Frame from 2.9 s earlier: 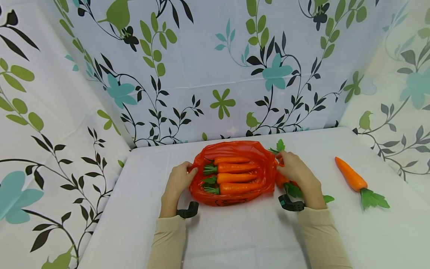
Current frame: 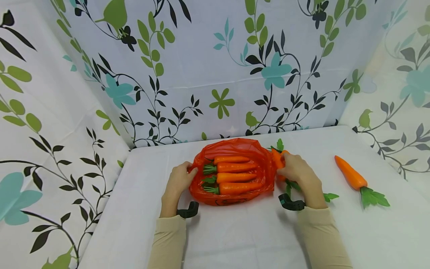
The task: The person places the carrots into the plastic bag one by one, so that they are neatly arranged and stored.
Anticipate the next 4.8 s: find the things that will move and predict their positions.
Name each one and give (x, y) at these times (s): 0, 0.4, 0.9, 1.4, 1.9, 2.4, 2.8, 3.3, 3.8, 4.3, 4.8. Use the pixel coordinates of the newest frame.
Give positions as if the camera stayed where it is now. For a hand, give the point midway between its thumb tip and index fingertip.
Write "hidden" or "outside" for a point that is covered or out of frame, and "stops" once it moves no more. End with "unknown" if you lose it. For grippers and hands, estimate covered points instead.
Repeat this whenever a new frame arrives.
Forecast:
orange toy carrot with green leaves: (279, 163) (279, 159) (273, 152) (270, 152) (270, 150) (269, 149) (269, 150) (266, 151) (265, 153) (259, 155) (259, 155)
right hand: (276, 166) (277, 162) (273, 158) (271, 157) (272, 154) (271, 153) (270, 154) (267, 156) (265, 158) (261, 159) (260, 158)

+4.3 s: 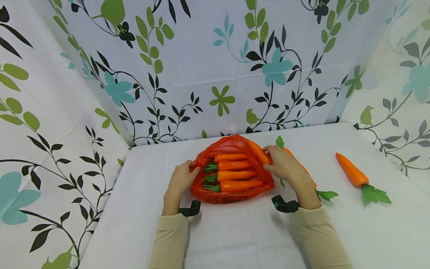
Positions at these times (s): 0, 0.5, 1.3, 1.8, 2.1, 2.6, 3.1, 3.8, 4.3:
orange toy carrot with green leaves: (260, 153) (259, 153) (251, 146) (243, 145) (235, 147) (229, 154) (233, 162) (236, 172) (236, 174)
right hand: (262, 157) (261, 156) (253, 150) (244, 148) (237, 151) (233, 158) (240, 165) (242, 171) (242, 172)

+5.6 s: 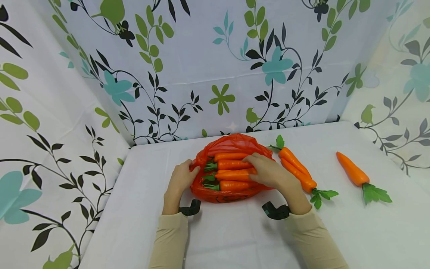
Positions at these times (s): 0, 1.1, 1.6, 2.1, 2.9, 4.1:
right hand: (242, 169) (254, 159) (255, 159) (256, 158) (272, 150) (284, 158)

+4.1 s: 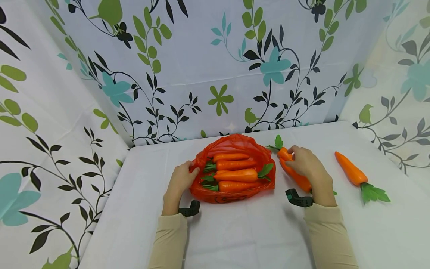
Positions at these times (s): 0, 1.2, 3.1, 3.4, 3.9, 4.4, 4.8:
orange toy carrot with green leaves: (297, 177) (296, 176) (297, 170) (290, 159) (285, 149) (276, 143) (267, 143)
right hand: (282, 158) (284, 168) (282, 162) (281, 157) (279, 149) (272, 144) (265, 143)

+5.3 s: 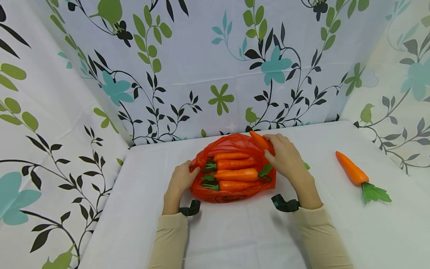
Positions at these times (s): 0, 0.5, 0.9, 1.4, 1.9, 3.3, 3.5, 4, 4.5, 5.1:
orange toy carrot with green leaves: (263, 144) (260, 146) (258, 145) (247, 146) (237, 150) (227, 159) (225, 162) (227, 162) (228, 163) (230, 164)
right hand: (262, 143) (258, 146) (256, 145) (245, 146) (237, 151) (221, 162) (219, 163) (221, 164) (223, 165) (225, 168)

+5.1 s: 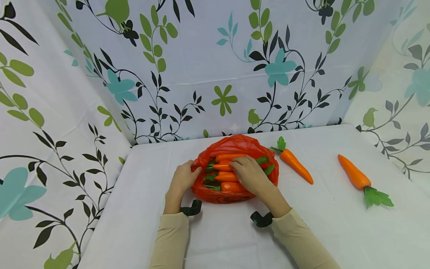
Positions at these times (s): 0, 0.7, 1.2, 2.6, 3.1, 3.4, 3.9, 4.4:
right hand: (228, 168) (231, 164) (242, 152) (275, 141) (282, 141) (283, 142) (283, 147) (282, 149)

